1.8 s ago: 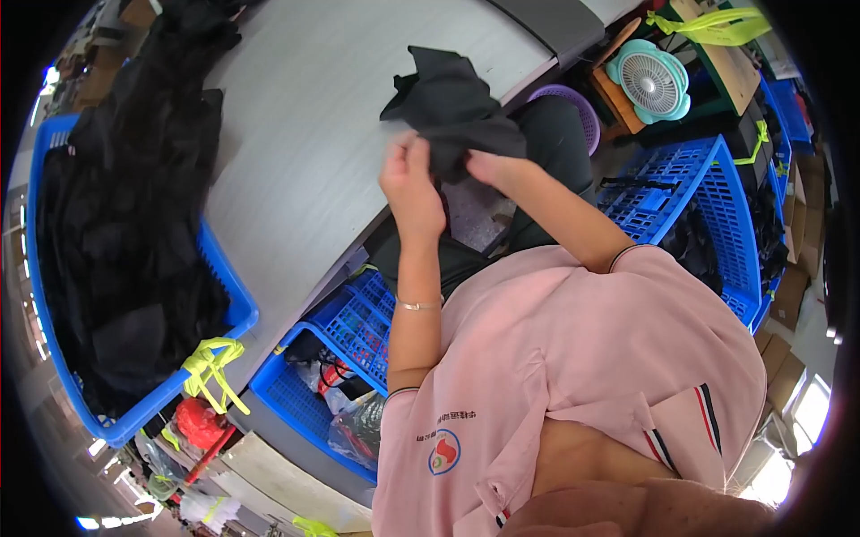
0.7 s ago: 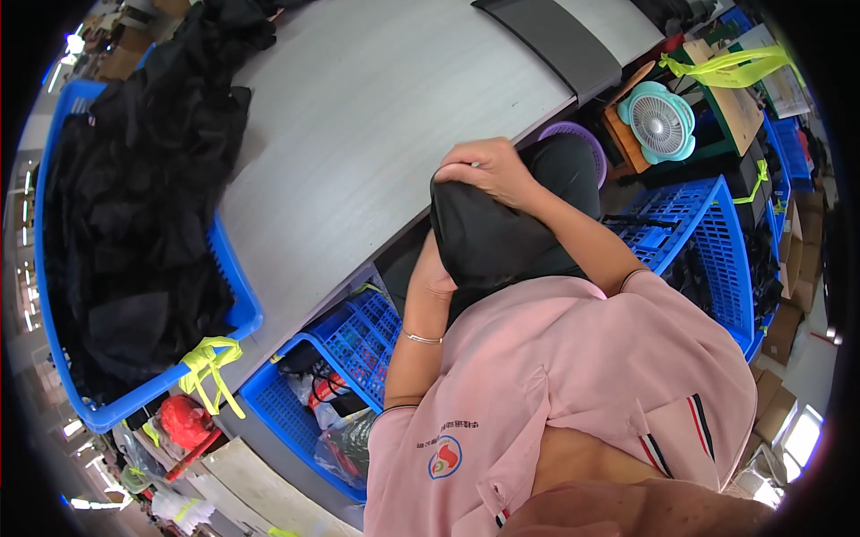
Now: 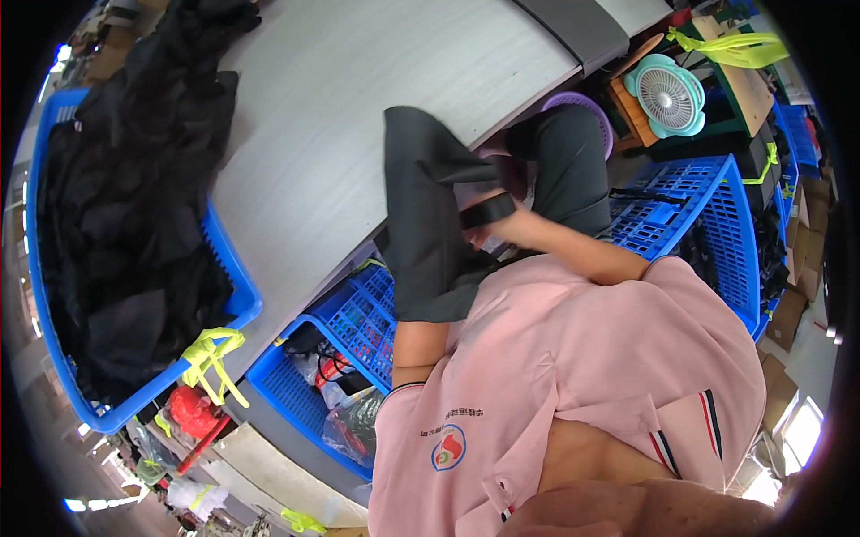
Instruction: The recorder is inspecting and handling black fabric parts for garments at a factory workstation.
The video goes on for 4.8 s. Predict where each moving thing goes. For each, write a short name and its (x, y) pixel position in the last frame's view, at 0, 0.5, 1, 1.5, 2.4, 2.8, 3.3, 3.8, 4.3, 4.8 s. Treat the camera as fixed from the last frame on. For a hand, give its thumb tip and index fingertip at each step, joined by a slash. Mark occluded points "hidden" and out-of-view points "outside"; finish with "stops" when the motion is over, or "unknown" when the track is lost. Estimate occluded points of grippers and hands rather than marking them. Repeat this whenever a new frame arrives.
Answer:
black fabric sleeve with loop: (427, 215) (415, 224) (418, 186) (403, 170) (413, 111) (440, 87) (439, 98) (417, 73) (403, 62) (409, 64)
dark gray stiff panel: (575, 24) (575, 24) (575, 24) (575, 24) (575, 24) (575, 24) (575, 24) (575, 24) (575, 24) outside
left hand: (437, 115)/(414, 91) (406, 188)/(402, 155) (435, 198)/(441, 172) (401, 190)/(395, 162) (390, 147)/(376, 124) (419, 121)/(435, 108) (420, 130)/(411, 125) (394, 120)/(397, 128) (383, 140)/(367, 130) (437, 167)/(415, 150)
right hand: (466, 226)/(460, 227) (488, 167)/(464, 168) (475, 144)/(464, 104) (509, 180)/(509, 169) (471, 159)/(450, 155) (482, 120)/(462, 105) (463, 120)/(444, 123) (471, 99)/(462, 101) (485, 78)/(489, 62) (563, 24)/(564, 22)

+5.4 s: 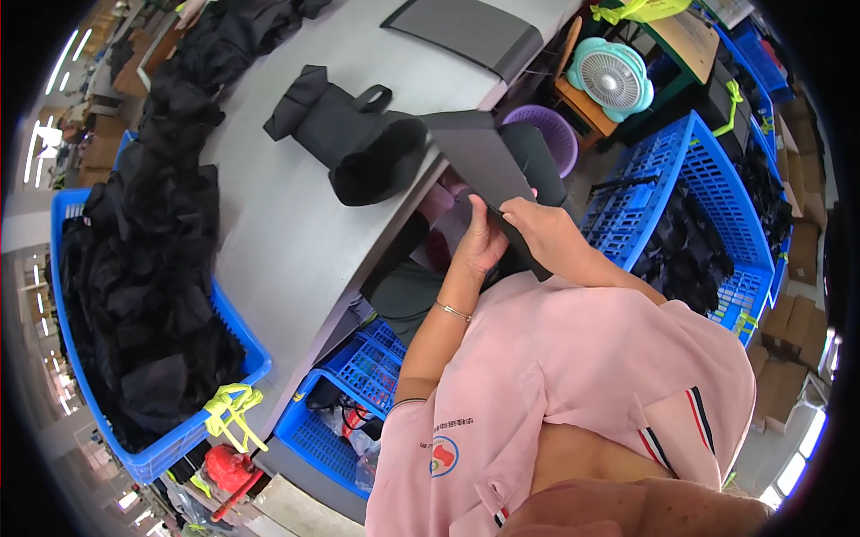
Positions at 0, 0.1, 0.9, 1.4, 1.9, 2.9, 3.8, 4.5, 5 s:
black fabric sleeve with loop: (343, 134) (343, 134) (343, 134) (372, 111) (410, 125) (404, 134) (366, 153) (361, 155) (383, 158)
dark gray stiff panel: (486, 168) (494, 186) (462, 199) hidden hidden hidden hidden hidden hidden
left hand: (475, 189)/(519, 178) (466, 194)/(517, 171) (416, 215)/(392, 202) (411, 182)/(422, 149) (450, 225)/(390, 191) (423, 211)/(403, 174) (387, 238)/(377, 216) (429, 208)/(429, 194) (395, 229)/(382, 217)
right hand: (513, 222)/(510, 213) (522, 227)/(519, 221) (502, 228)/(491, 191) (450, 183)/(439, 155) (442, 130)/(425, 132) (440, 133)/(422, 138) (405, 208)/(385, 191) (405, 218)/(393, 206) (430, 230)/(419, 217)

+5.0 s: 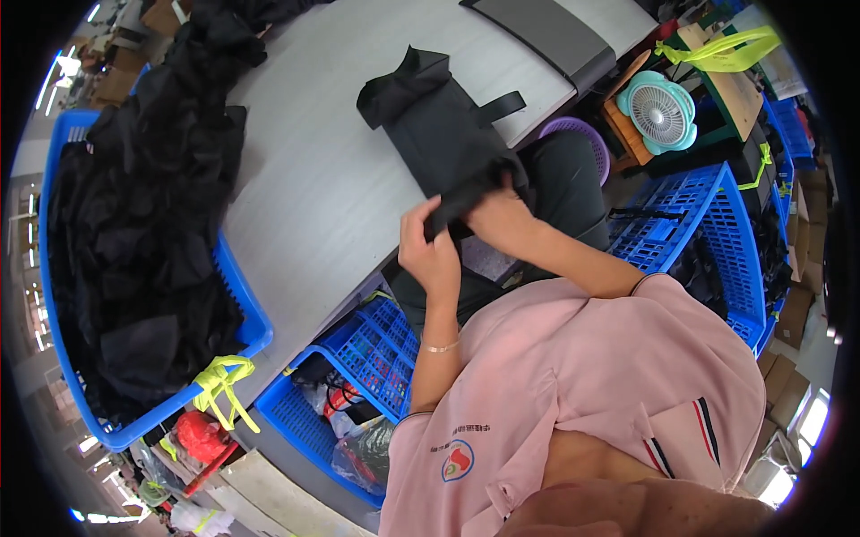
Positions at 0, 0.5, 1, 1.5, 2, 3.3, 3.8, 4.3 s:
black fabric sleeve with loop: (441, 137) (432, 179) (465, 222) (477, 215) (463, 218) (466, 210) (470, 206) (456, 185)
left hand: (441, 213)/(430, 199) (422, 201)/(422, 188) (440, 235)/(444, 211) (463, 216)/(447, 205) (455, 215)/(446, 199) (436, 201)/(437, 195) (427, 198)/(439, 193) (410, 193)/(379, 184)
right hand: (470, 222)/(460, 205) (481, 284)/(473, 275) (504, 222)/(487, 212) (490, 204)/(493, 184) (484, 223)/(475, 208) (473, 193)/(484, 168) (518, 185)/(510, 186) (485, 185)/(488, 187)

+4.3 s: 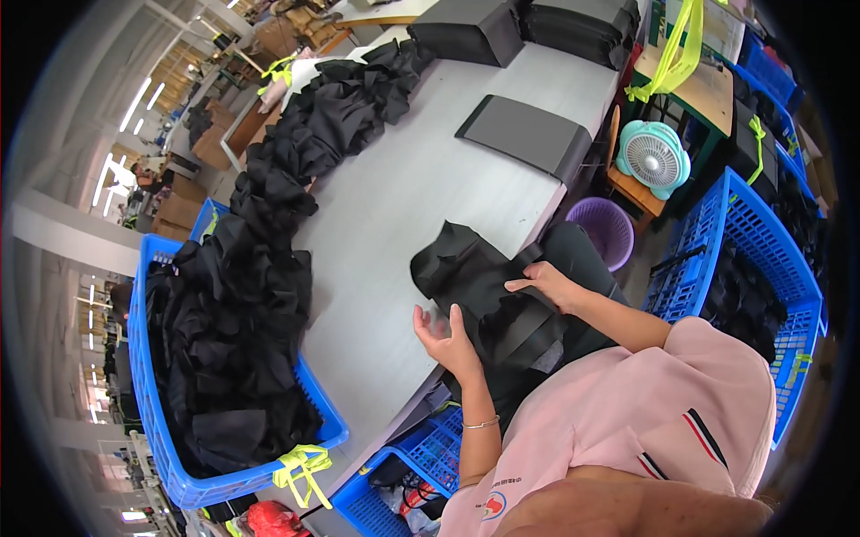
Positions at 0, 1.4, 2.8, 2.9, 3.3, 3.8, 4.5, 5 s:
black fabric sleeve with loop: (486, 295) (478, 306) (492, 300) (508, 303) (682, 248) (783, 298) hidden hidden
black fabric sleeve with loop: hidden hidden hidden hidden hidden hidden (288, 281) (417, 253)
left hand: (449, 310)/(425, 306) (502, 311)/(493, 271) (507, 295)/(475, 259) (501, 295)/(478, 263) (442, 283)/(425, 271) (455, 288)/(437, 277) (327, 295)/(308, 293) (468, 288)/(452, 274)
right hand: (508, 290)/(513, 290) (475, 261)/(455, 262) (536, 305)/(527, 291) (548, 301)/(541, 288) (699, 291)/(701, 283) (773, 327)/(774, 327) (473, 236)/(464, 221) (456, 267)/(448, 242)

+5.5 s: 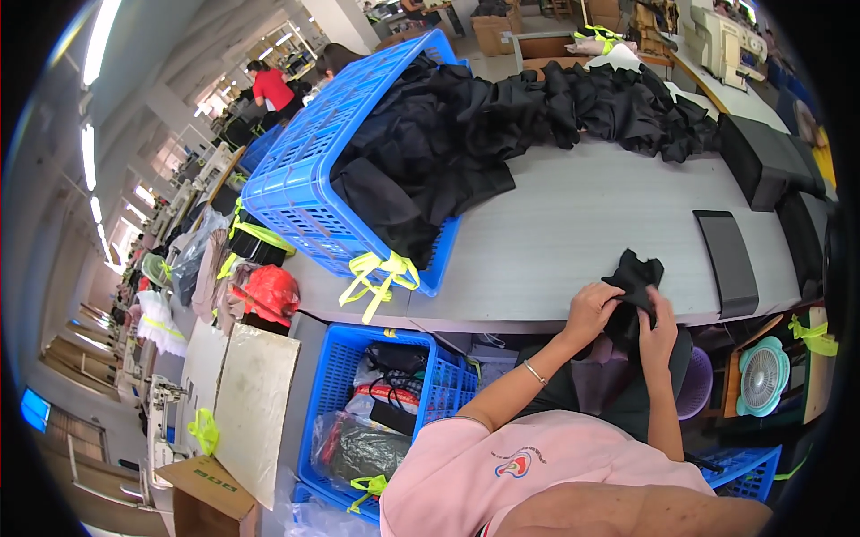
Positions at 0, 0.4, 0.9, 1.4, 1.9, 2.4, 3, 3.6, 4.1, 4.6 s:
black fabric sleeve with loop: (632, 289) (626, 284) (645, 288) (661, 340) (609, 297) (637, 350) (602, 361) (626, 397) (629, 373) (575, 375)
left hand: (617, 299)/(620, 285) (642, 317)/(650, 309) (653, 364)/(657, 358) (654, 420)/(658, 415) (587, 249)/(588, 264) (652, 314)/(649, 311) (595, 301)/(604, 313) (641, 394)/(662, 382) (650, 381)/(669, 364) (633, 311)/(637, 288)
right hand: (643, 310)/(649, 292) (629, 331)/(630, 322) (644, 331)/(636, 320) (653, 333)/(642, 321) (613, 350)/(606, 345) (660, 321)/(663, 304) (631, 329)/(634, 335) (561, 351)/(560, 340) (545, 357)/(543, 351) (610, 338)/(604, 328)

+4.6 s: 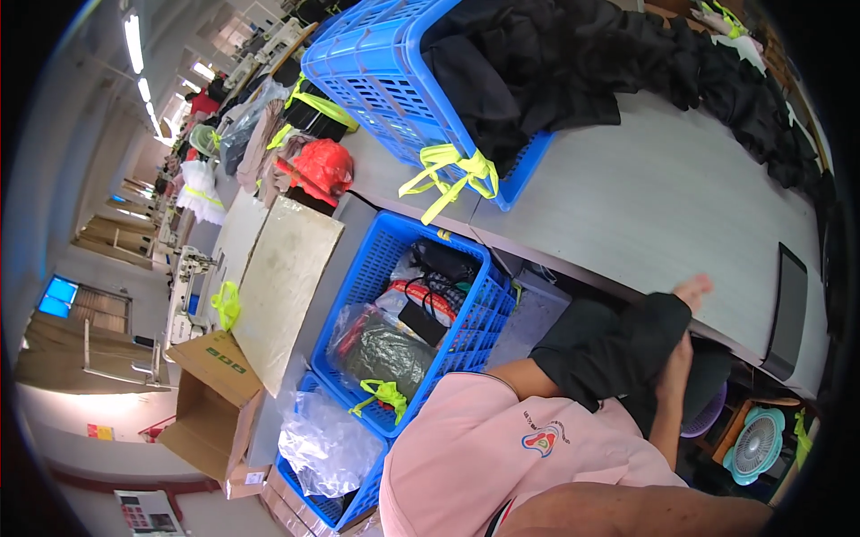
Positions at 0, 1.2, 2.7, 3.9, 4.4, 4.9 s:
black fabric sleeve with loop: (621, 352) (622, 322) (641, 321) (693, 279) (706, 275) (719, 253)
left hand: (696, 311)/(708, 291) (658, 309)/(667, 292) (630, 317)/(636, 305) (663, 253)/(683, 262) (685, 281)/(694, 260) (676, 265)/(687, 255)
right hand: (666, 328)/(663, 313) (667, 340)/(684, 313) (715, 328)/(718, 321) (689, 316)/(693, 313) (685, 306)/(696, 283) (710, 305)/(719, 298)

